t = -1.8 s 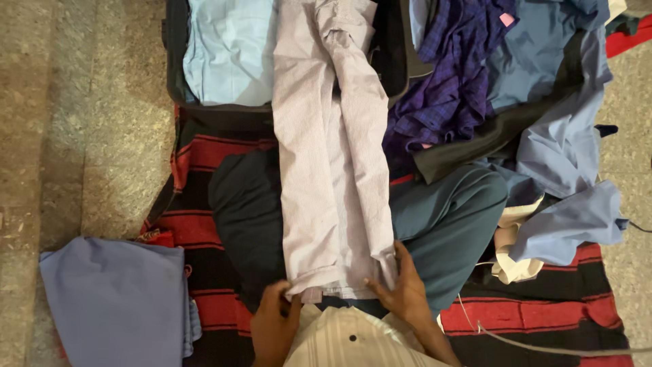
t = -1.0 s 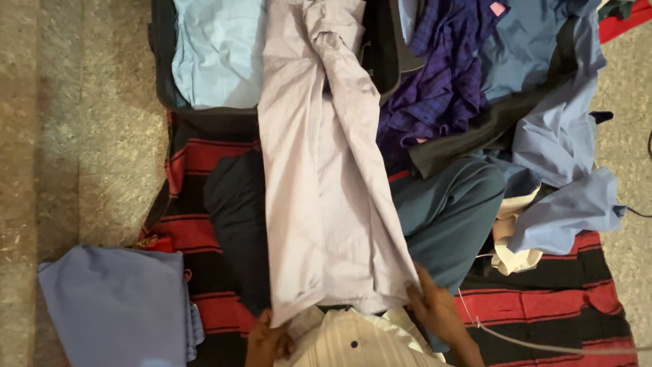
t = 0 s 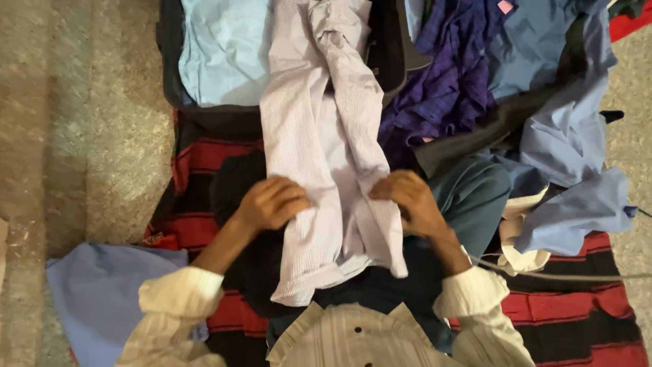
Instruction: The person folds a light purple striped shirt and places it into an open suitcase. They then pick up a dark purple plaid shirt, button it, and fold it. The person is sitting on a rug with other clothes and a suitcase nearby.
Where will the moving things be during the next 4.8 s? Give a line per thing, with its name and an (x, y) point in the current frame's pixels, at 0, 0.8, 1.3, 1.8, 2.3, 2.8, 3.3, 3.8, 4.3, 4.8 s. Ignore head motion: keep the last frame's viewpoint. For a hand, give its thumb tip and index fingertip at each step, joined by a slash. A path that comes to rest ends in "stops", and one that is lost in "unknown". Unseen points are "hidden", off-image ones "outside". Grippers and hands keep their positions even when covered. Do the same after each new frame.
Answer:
light purple striped shirt: (328, 148) (336, 151) (338, 154) (335, 86) (332, 88) (343, 155) (343, 175) (334, 171) (338, 167) (343, 165)
left hand: (306, 207)/(307, 203) (293, 236)/(315, 226) (305, 242)/(314, 236) (285, 91)/(262, 77) (290, 135)/(266, 125) (298, 227)/(280, 204) (306, 275)/(301, 248) (284, 269)/(303, 249) (284, 205)/(306, 183) (288, 209)/(326, 175)
right hand: (382, 218)/(374, 199) (422, 251)/(400, 236) (418, 250)/(396, 244) (385, 96)/(400, 80) (373, 136)/(380, 127) (393, 210)/(419, 164) (393, 255)/(411, 215) (417, 255)/(406, 212) (406, 180)/(391, 148) (385, 173)/(372, 163)

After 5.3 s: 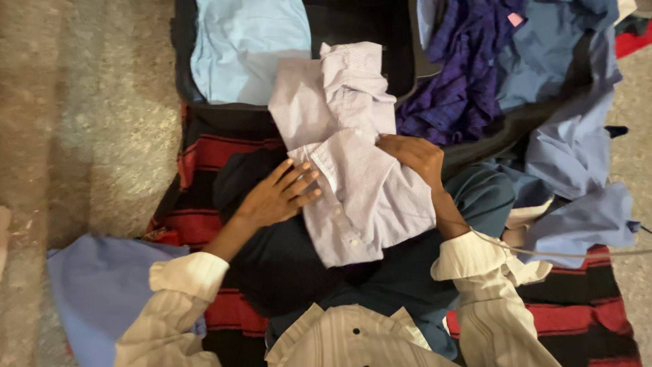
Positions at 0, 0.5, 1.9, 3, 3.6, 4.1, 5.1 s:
light purple striped shirt: (351, 158) (360, 147) (332, 96) (399, 166) (325, 204) (305, 221) (367, 128)
left hand: (303, 206)/(322, 187) (314, 173)/(307, 159) (318, 138)/(254, 96) (345, 189)/(334, 140) (298, 256)/(296, 240) (299, 256)/(293, 238) (232, 154)/(288, 148)
right hand: (387, 162)/(379, 149) (374, 171)/(364, 157) (386, 129)/(401, 113) (412, 160)/(391, 147) (442, 154)/(377, 158) (403, 200)/(356, 205) (413, 136)/(412, 100)

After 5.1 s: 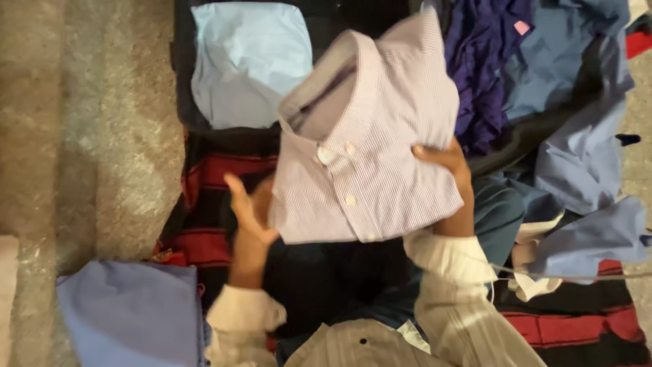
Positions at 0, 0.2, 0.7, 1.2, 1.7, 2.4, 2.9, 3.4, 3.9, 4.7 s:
light purple striped shirt: (367, 143) (352, 78) (340, 68) (342, 63) (344, 80) (346, 69) stops
black cloth: (321, 275) (321, 275) (321, 275) (321, 275) (321, 275) (321, 275) (321, 275) (320, 254) (316, 260) (334, 246)
left hand: (232, 174)/(289, 164) (292, 107)/(276, 75) (313, 85)/(297, 57) (330, 89)/(316, 34) (324, 99)/(315, 55) (328, 179)/(326, 158) (363, 313)/(350, 279) (346, 315)/(349, 289) (336, 320)/(337, 311) (289, 301)/(278, 283)
right hand: (413, 150)/(411, 113) (405, 81)/(408, 54) (360, 77)/(395, 35) (352, 95)/(357, 41) (349, 108)/(368, 64) (431, 164)/(445, 154) (372, 278)/(388, 241) (438, 245)/(430, 230) (392, 319)/(396, 264) (479, 263)/(466, 237)

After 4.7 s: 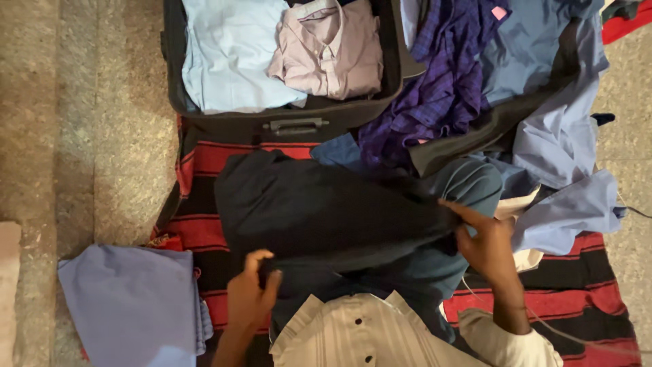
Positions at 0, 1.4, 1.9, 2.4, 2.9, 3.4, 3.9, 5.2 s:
dark purple plaid shirt: (440, 84) (440, 84) (440, 84) (440, 84) (440, 84) (439, 78) (492, 99) (377, 215)
black cloth: (321, 214) (366, 208) (347, 225) (356, 216) (364, 210) (367, 217) stops
left hand: (279, 269)/(268, 252) (206, 304)/(223, 281) (223, 331)/(218, 323) (260, 187)/(246, 167) (238, 183)/(224, 167) (299, 161)/(303, 154) (307, 165)/(311, 158) (354, 237)/(355, 205)
right hand: (457, 226)/(445, 202) (535, 270)/(514, 232) (472, 316)/(472, 282) (450, 180)/(489, 157) (483, 162)/(508, 154) (431, 120)/(442, 110) (465, 117)/(469, 102) (400, 213)/(408, 163)

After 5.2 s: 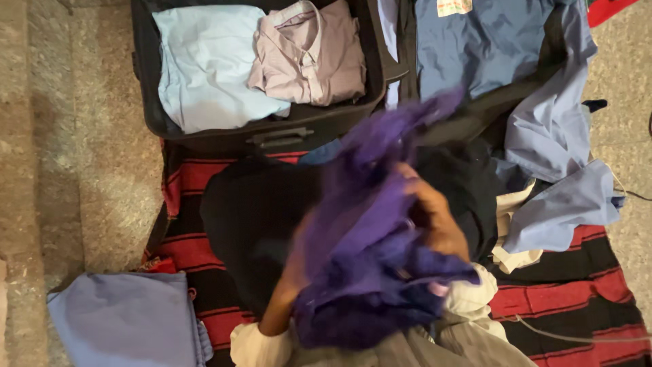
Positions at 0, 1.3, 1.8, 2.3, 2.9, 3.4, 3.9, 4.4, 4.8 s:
dark purple plaid shirt: (367, 234) (324, 221) (318, 208) (273, 119) (276, 123) (293, 143) (305, 137) (301, 146) (345, 204)
left hand: (347, 253)/(347, 219) (249, 169)/(230, 163) (219, 220)/(218, 209) (223, 72)/(156, 30) (211, 188)/(203, 195) (306, 249)/(296, 229) (308, 184)/(261, 162) (315, 184)/(310, 174) (371, 291)/(371, 275)
right hand: (390, 234)/(395, 181) (405, 169)/(403, 170) (459, 150)/(424, 117) (390, 49)/(410, 13) (372, 175)/(370, 172) (400, 158)/(427, 131) (359, 148)/(372, 135) (343, 232)/(341, 235) (395, 157)/(358, 154)

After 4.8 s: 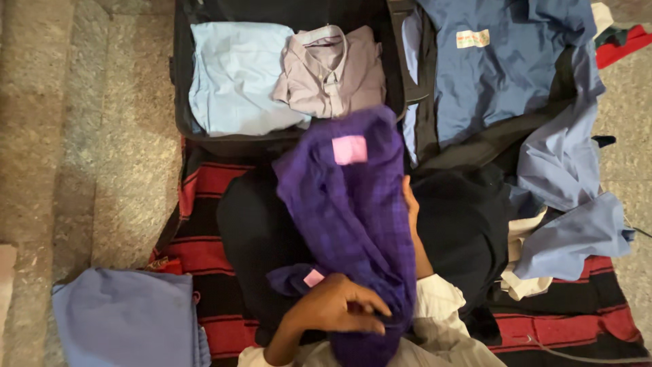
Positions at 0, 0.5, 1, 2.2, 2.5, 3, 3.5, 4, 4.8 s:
dark purple plaid shirt: (354, 219) (329, 238) (348, 230) (317, 108) (286, 81) (288, 93) (309, 115) (307, 150) (327, 193)
left hand: (376, 308)/(377, 292) (321, 239)/(317, 227) (287, 241)/(284, 219) (228, 37)/(206, 23) (299, 149)/(248, 124) (290, 170)/(286, 169) (269, 210)/(260, 198) (325, 248)/(320, 239) (376, 308)/(381, 297)
right hand: (405, 176)/(369, 171) (365, 233)/(360, 200) (453, 220)/(433, 208) (488, 33)/(500, 23) (362, 163)/(377, 139) (346, 168)/(341, 164) (373, 229)/(375, 222) (364, 216)/(342, 217) (385, 202)/(363, 203)

